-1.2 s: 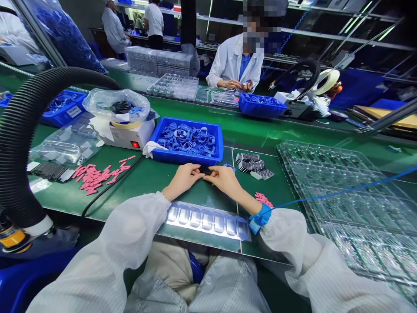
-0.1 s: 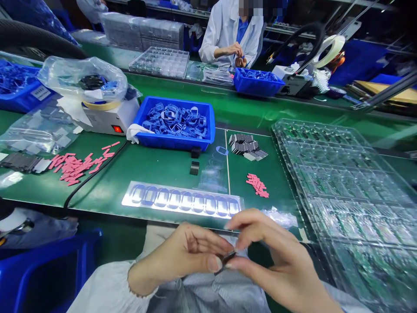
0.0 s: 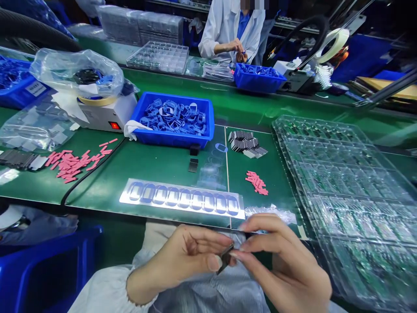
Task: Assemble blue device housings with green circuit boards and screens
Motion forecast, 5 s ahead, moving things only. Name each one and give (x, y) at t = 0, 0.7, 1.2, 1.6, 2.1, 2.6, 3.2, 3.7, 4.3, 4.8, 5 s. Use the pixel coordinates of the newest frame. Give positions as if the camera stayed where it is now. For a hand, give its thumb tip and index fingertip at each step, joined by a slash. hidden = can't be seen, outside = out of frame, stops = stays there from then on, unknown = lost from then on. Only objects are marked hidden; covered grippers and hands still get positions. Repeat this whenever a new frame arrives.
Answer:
dark LCD screen: (225, 258) (241, 255) (244, 252) (231, 228) (237, 236) (244, 261) (246, 256) (245, 260) (232, 230) (245, 236) (250, 225)
left hand: (224, 264)/(232, 242) (246, 266)/(248, 244) (246, 263)/(249, 243) (232, 228)/(233, 219) (237, 238)/(232, 221) (237, 253)/(259, 265) (250, 274)/(256, 249) (253, 280)/(257, 252) (230, 239)/(224, 199) (241, 238)/(259, 208) (243, 242)/(253, 205)
right hand: (241, 245)/(246, 255) (251, 244)/(251, 249) (252, 242)/(251, 249) (270, 224)/(271, 231) (244, 241)/(248, 218) (238, 275)/(246, 252) (255, 245)/(252, 249) (252, 248)/(251, 255) (261, 220)/(263, 217) (246, 239)/(244, 224) (244, 234)/(242, 221)

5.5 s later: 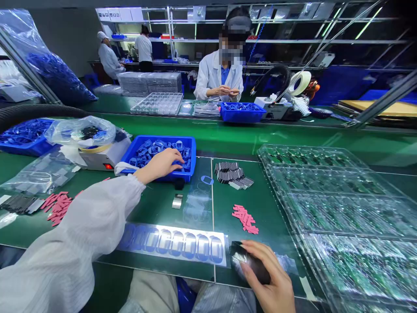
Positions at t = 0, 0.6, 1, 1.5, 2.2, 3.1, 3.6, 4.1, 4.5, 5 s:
dark LCD screen: (242, 250) (258, 250) (226, 278) (227, 287) outside outside (182, 290) (157, 296) (163, 297) outside
blue device housing: hidden (192, 194) (207, 290) (193, 308) outside outside (182, 291) (157, 296) (163, 299) outside
white backlight panel: hidden hidden hidden hidden hidden hidden hidden hidden (214, 217) (193, 286)
left hand: (181, 164)/(183, 164) (188, 201)/(192, 188) (206, 300)/(208, 285) outside outside/(207, 280) (174, 310)/(207, 265) (173, 299)/(187, 271) (146, 302)/(164, 274) (152, 302)/(176, 276) outside/(189, 301)
right hand: (245, 260)/(243, 252) (264, 260)/(260, 252) (226, 297)/(228, 266) (231, 304)/(229, 280) outside/(208, 305) outside/(205, 300) outside/(191, 282) (229, 181)/(236, 185) (218, 221)/(214, 216) outside

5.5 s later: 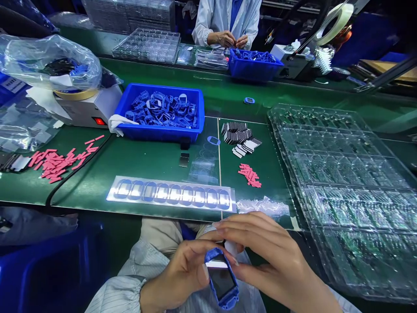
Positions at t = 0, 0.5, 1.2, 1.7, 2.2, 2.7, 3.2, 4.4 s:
dark LCD screen: (221, 278) (226, 285) (198, 253) (105, 293) outside (36, 258) (57, 233) (190, 237)
blue device housing: (222, 280) (227, 286) (198, 255) (104, 296) outside (36, 259) (57, 234) (190, 238)
white backlight panel: (231, 248) (236, 257) (212, 237) (147, 258) (40, 239) (60, 229) (45, 294) (229, 232)
left hand: (207, 272)/(233, 264) (214, 277)/(241, 278) (188, 241)/(208, 240) (83, 286)/(125, 277) outside (30, 258)/(40, 242) (46, 238)/(60, 220) (180, 239)/(192, 219)
right hand: (227, 255)/(218, 237) (229, 263)/(226, 247) (254, 224)/(251, 222) (156, 251)/(139, 255) (38, 238)/(29, 246) (58, 228)/(52, 233) (39, 294)/(43, 293) (244, 239)/(229, 226)

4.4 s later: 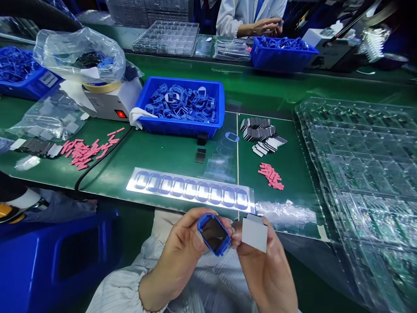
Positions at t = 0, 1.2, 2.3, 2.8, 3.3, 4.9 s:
blue device housing: (214, 235) (227, 247) (223, 243) (224, 241) (224, 235) (181, 215)
white backlight panel: (254, 233) (228, 245) (223, 240) (223, 238) (224, 234) hidden
pink connector strip: hidden (277, 183) (259, 239) (232, 254) (234, 245) hidden
left hand: (204, 235)/(215, 215) (218, 246)/(225, 229) (213, 234)/(223, 225) (214, 233)/(224, 225) (213, 234)/(219, 217) (183, 218)/(185, 207)
right hand: (272, 243)/(254, 227) (275, 188)/(277, 188) (273, 227)/(264, 231) (250, 245)/(238, 248) (235, 259)/(240, 231) (228, 244)/(217, 227)

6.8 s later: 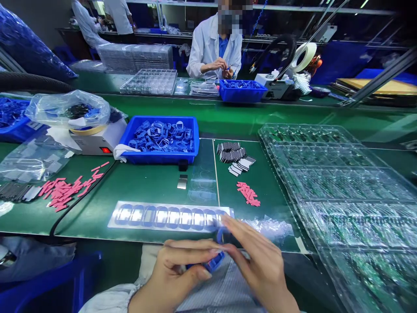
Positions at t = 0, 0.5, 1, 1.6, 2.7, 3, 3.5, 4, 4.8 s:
dark LCD screen: hidden hidden (122, 242) outside (94, 269) (130, 263) (196, 242) (197, 244) hidden
blue device housing: (210, 262) (217, 134) (122, 242) outside (94, 269) (130, 263) (196, 242) (197, 245) (195, 255)
blue-rimmed clear faceplate: (222, 235) (281, 284) (166, 293) (56, 275) (108, 291) (170, 265) (232, 246) (246, 254) (188, 252)
left hand: (211, 274)/(220, 252) (219, 130)/(221, 127) (115, 237)/(131, 224) outside (94, 268)/(96, 254) (127, 259)/(132, 248) (189, 237)/(196, 230) (187, 242)/(196, 229) (190, 261)/(193, 244)
right hand: (229, 243)/(222, 223) (284, 300)/(260, 255) (160, 287)/(146, 283) (56, 265)/(44, 280) (115, 279)/(105, 285) (183, 255)/(162, 258) (247, 243)/(225, 236) (256, 262)/(238, 239) (197, 265)/(200, 240)

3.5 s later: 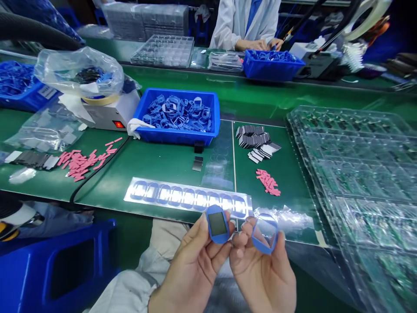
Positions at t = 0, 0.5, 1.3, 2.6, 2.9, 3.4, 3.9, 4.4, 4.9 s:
blue device housing: (218, 224) (220, 228) (219, 237) (230, 246) (225, 248) (228, 244) (217, 259) (218, 245) (219, 228)
white backlight panel: hidden hidden (225, 244) hidden hidden (231, 238) hidden hidden hidden
blue-rimmed clear faceplate: (265, 234) (284, 244) (214, 235) (230, 252) (225, 252) (228, 250) (217, 263) (219, 248) (219, 231)
left hand: (209, 218)/(217, 212) (209, 224)/(218, 211) (213, 242)/(215, 226) (223, 251)/(231, 236) (222, 247)/(228, 242) (212, 239)/(229, 246) (208, 249)/(217, 256) (218, 251)/(218, 246) (213, 225)/(214, 230)
right hand: (279, 232)/(252, 222) (291, 253)/(266, 226) (220, 246)/(230, 224) (237, 243)/(231, 241) (239, 246)/(230, 244) (217, 250)/(235, 230) (227, 256)/(222, 253) (230, 248)/(227, 241) (218, 237)/(225, 222)

